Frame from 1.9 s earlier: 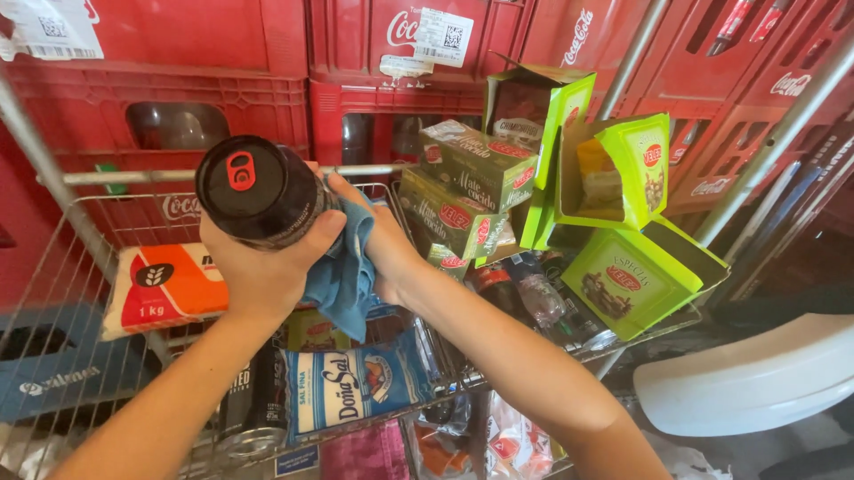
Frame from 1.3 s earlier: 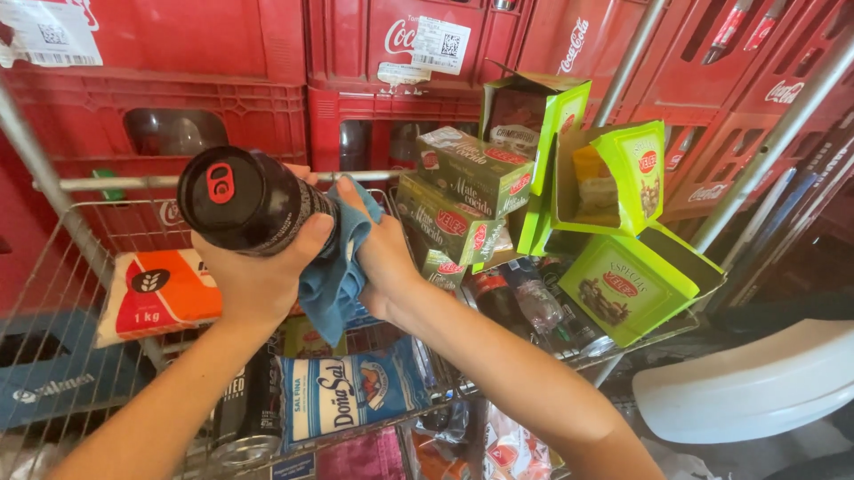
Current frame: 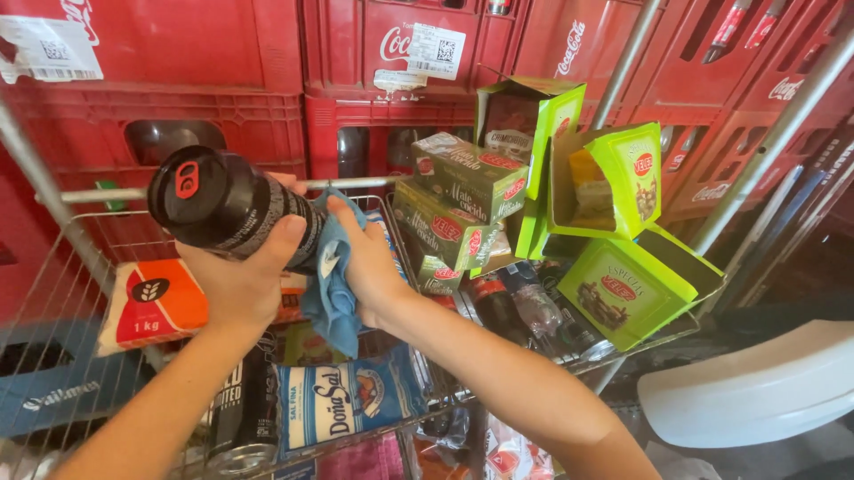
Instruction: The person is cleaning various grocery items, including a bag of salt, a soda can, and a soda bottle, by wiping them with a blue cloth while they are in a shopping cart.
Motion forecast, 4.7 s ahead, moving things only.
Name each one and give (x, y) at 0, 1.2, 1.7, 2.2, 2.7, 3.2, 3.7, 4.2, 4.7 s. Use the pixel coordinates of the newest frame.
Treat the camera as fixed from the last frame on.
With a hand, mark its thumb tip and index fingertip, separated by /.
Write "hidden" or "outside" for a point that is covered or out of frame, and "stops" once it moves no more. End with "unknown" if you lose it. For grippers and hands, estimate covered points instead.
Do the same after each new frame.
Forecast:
black Speed drink can: (240, 209) (237, 221) (221, 203) (242, 207) (239, 183) (208, 198) (159, 195) (71, 331) (104, 460)
blue cloth: (334, 277) (329, 268) (329, 273) (331, 264) (319, 263) (328, 251) (318, 219) stops
left hand: (313, 208)/(268, 172) (317, 218)/(262, 178) (289, 202)/(243, 170) (307, 206)/(250, 167) (264, 195)/(230, 168) (226, 190)/(197, 153) (240, 172)/(175, 138) (186, 248)/(129, 246) (228, 350)/(155, 370)
right hand: (312, 187)/(326, 220) (338, 191)/(337, 242) (325, 193)/(327, 252) (334, 177)/(335, 232) (330, 198)/(325, 250) (327, 185)/(331, 252) (303, 215)/(321, 212) (299, 220)/(337, 215) (296, 217)/(337, 217)

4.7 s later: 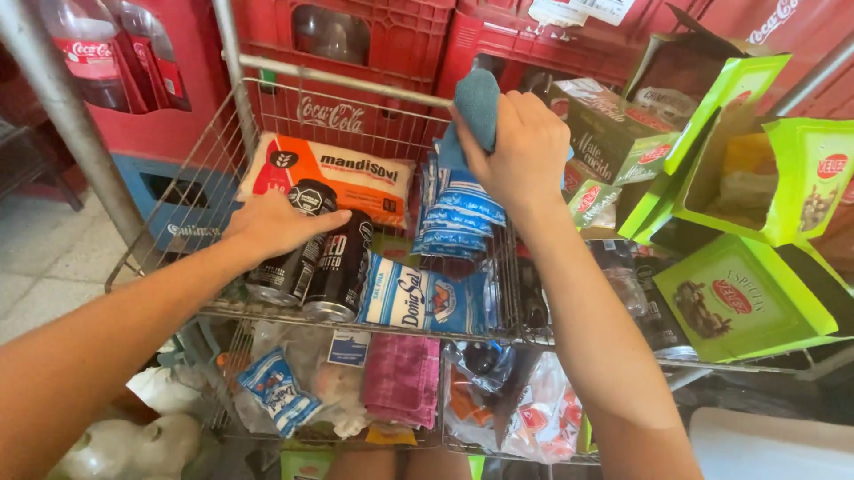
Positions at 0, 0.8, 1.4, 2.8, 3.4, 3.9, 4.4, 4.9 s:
black Speed drink can: (291, 247) (296, 266) (293, 267) hidden hidden (310, 258) stops
blue cloth: (474, 117) (449, 205) (758, 274) hidden hidden hidden outside (743, 263)
small Coca-Cola bottle: hidden hidden hidden (639, 294) (642, 308) (648, 306) (688, 305) (658, 280)
left hand: (359, 219)/(294, 219) (355, 215)/(291, 242) (347, 220)/(291, 235) (685, 335)/(604, 263) (682, 314)/(600, 282) (680, 302)/(623, 304) (664, 293)/(663, 304) (575, 351)/(604, 221)
right hand: (452, 115)/(488, 126) (405, 179)/(434, 197) (772, 226)/(737, 238) unknown

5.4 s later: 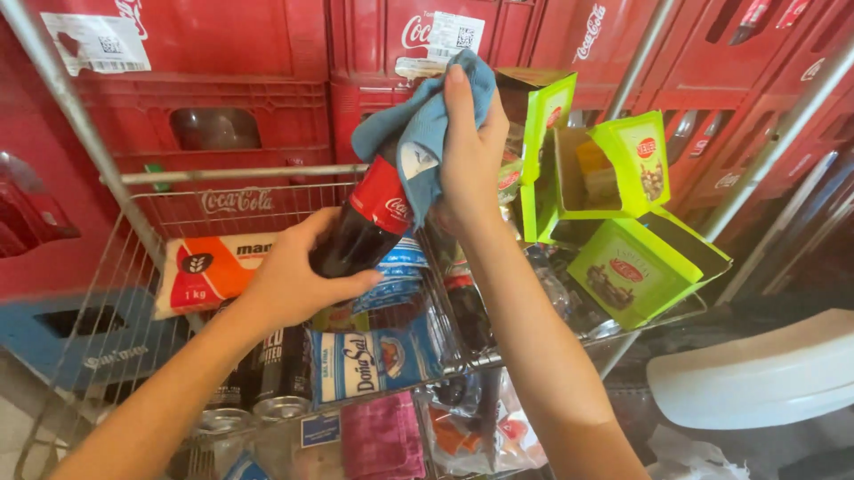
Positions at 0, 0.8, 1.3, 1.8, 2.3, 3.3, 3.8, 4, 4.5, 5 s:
blue cloth: (420, 131) (420, 155) (365, 179) (396, 193) (403, 187) (397, 198) (362, 223) (347, 227) (350, 226) (359, 222)
small Coca-Cola bottle: (371, 217) (364, 224) (340, 181) (361, 215) (370, 213) (360, 211) (350, 196) (339, 187) (354, 166) (346, 161)
left hand: (375, 281)/(362, 221) (351, 290)/(364, 246) (366, 254)/(330, 211) (362, 286)/(364, 264) (374, 276)/(364, 263) (357, 286)/(359, 263) (364, 265)/(358, 256) (351, 254)/(344, 257) (315, 221)/(309, 236) (367, 168)/(360, 134)
right hand: (458, 74)/(447, 91) (422, 113)/(411, 115) (354, 141)/(357, 153) (392, 143)/(370, 135) (397, 129)/(387, 133) (392, 146)/(368, 133) (367, 148)/(340, 156) (329, 183)/(344, 184) (343, 166)/(361, 170) (334, 195)/(353, 170)

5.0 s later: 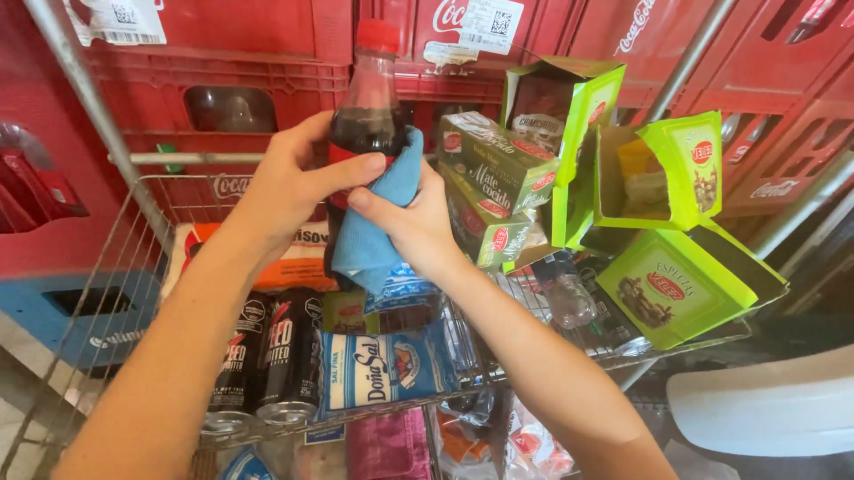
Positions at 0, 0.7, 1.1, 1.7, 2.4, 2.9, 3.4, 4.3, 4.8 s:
blue cloth: (374, 227) (344, 261) (359, 249) (360, 222) (437, 169) (360, 229) (371, 231) (405, 185) (359, 225)
small Coca-Cola bottle: (363, 157) (313, 169) (345, 167) (343, 120) (396, 152) (326, 120) (345, 113) (381, 138) (334, 118)
left hand: (387, 167)/(381, 127) (304, 133)/(321, 140) (331, 143)/(342, 149) (344, 155)/(333, 137) (406, 195)/(389, 163) (321, 141)/(337, 126) (335, 150)/(302, 119) (397, 187)/(373, 150) (334, 140)/(333, 134)
right hand: (347, 196)/(371, 167) (345, 203)/(338, 243) (368, 171)/(361, 211) (380, 171)/(373, 171) (442, 123)/(430, 86) (348, 192)/(354, 221) (359, 188)/(362, 212) (383, 156)/(383, 176) (356, 176)/(358, 190)

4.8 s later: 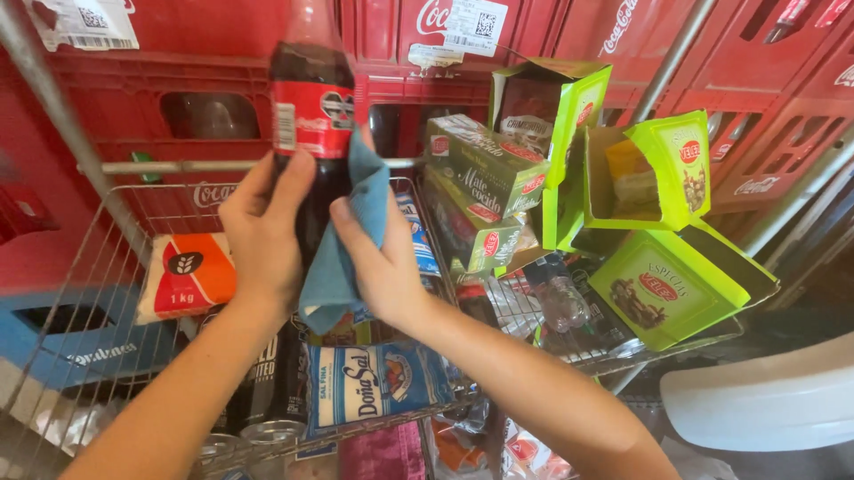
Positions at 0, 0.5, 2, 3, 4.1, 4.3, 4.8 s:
blue cloth: (344, 240) (359, 242) (327, 259) (391, 235) (344, 288) (358, 275) (343, 261)
small Coca-Cola bottle: (314, 127) (323, 128) (245, 107) (348, 156) (290, 150) (275, 150) (266, 155)
left hand: (315, 151)/(313, 143) (299, 138)/(335, 160) (242, 130)/(253, 117) (348, 179)/(358, 151) (349, 190)/(280, 120) (337, 181)/(258, 109) (353, 182)/(232, 133)
right hand: (339, 188)/(342, 203) (347, 173)/(351, 182) (303, 233)/(315, 170) (382, 180)/(353, 174) (343, 181)/(324, 221) (352, 183)/(344, 228) (365, 195)/(330, 208)

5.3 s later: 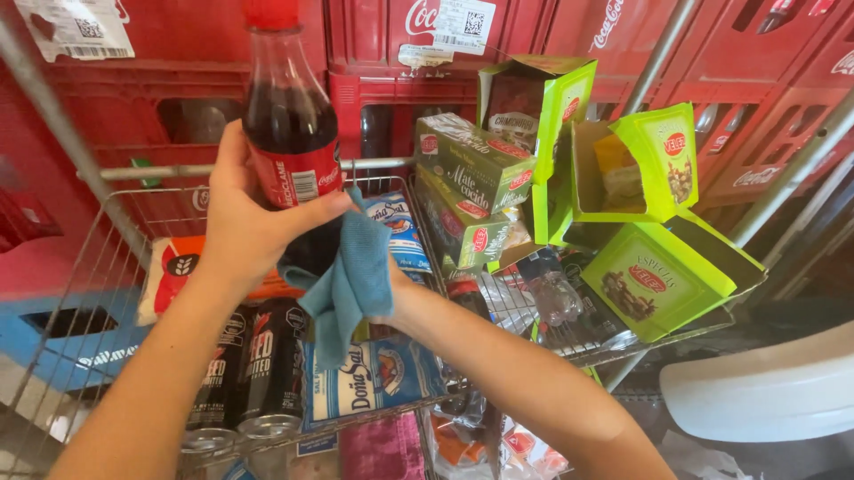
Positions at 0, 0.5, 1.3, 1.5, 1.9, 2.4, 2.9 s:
blue cloth: (347, 283) (328, 265) (351, 272) (348, 281) (352, 251) (337, 266) (333, 268)
small Coca-Cola bottle: (296, 153) (247, 152) (304, 143) (274, 154) (154, 242) (126, 362) (137, 370)
left hand: (346, 203)/(292, 125) (329, 176)/(214, 122) (325, 180)/(298, 119) (302, 184)/(271, 138) (209, 269)/(110, 220) (177, 372)/(110, 343) (180, 369)/(132, 351)
right hand: (359, 183)/(328, 208) (342, 188)/(320, 220) (334, 196)/(313, 227) (327, 199)/(302, 222) (367, 172)/(340, 208) (333, 189)/(319, 234) (322, 199)/(316, 244)

